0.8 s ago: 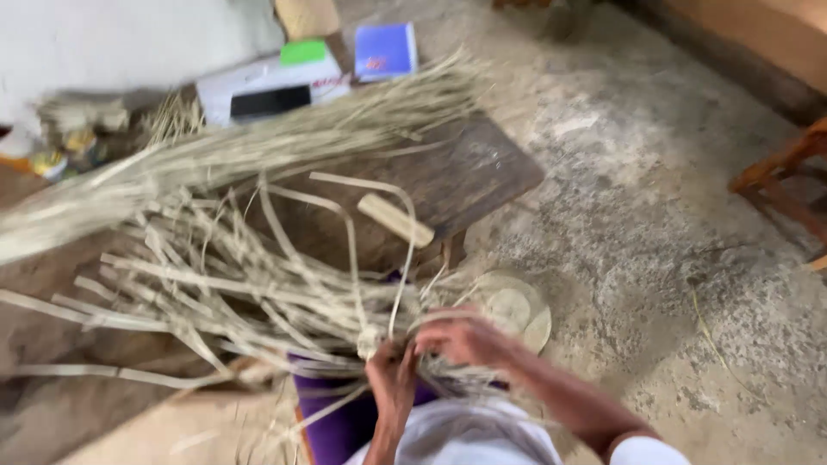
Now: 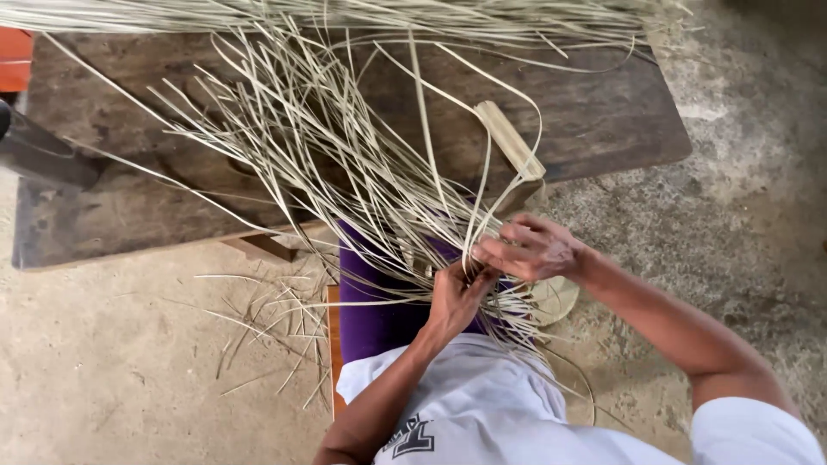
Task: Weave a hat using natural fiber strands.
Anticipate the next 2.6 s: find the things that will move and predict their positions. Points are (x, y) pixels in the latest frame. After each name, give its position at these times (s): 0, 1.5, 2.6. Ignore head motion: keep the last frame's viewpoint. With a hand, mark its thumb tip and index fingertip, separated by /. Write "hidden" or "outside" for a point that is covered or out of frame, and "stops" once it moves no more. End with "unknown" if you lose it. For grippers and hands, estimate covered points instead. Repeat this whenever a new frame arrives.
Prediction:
left hand: (493, 270)/(479, 291) (468, 283)/(455, 301) (480, 296)/(478, 299)

